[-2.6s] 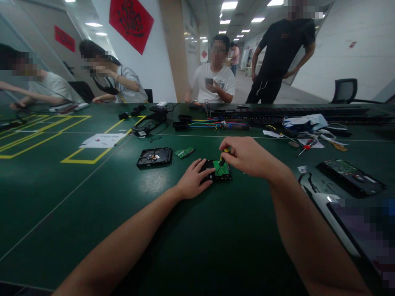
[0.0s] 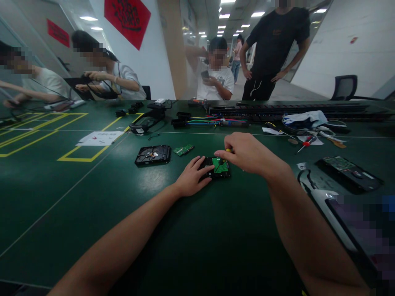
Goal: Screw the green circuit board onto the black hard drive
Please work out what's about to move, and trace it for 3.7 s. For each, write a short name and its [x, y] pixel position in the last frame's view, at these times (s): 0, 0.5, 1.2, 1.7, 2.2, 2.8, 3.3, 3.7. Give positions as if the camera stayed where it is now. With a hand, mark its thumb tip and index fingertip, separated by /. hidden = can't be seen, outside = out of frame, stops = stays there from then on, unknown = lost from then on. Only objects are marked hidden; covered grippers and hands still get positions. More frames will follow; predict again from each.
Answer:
right hand: [218, 154]/[229, 155] [225, 154]/[221, 152] [222, 154]/[219, 152] [220, 154]/[226, 153] [226, 154]/[218, 152] [223, 153]/[224, 152] [223, 153]/[225, 152] [229, 152]/[221, 149]

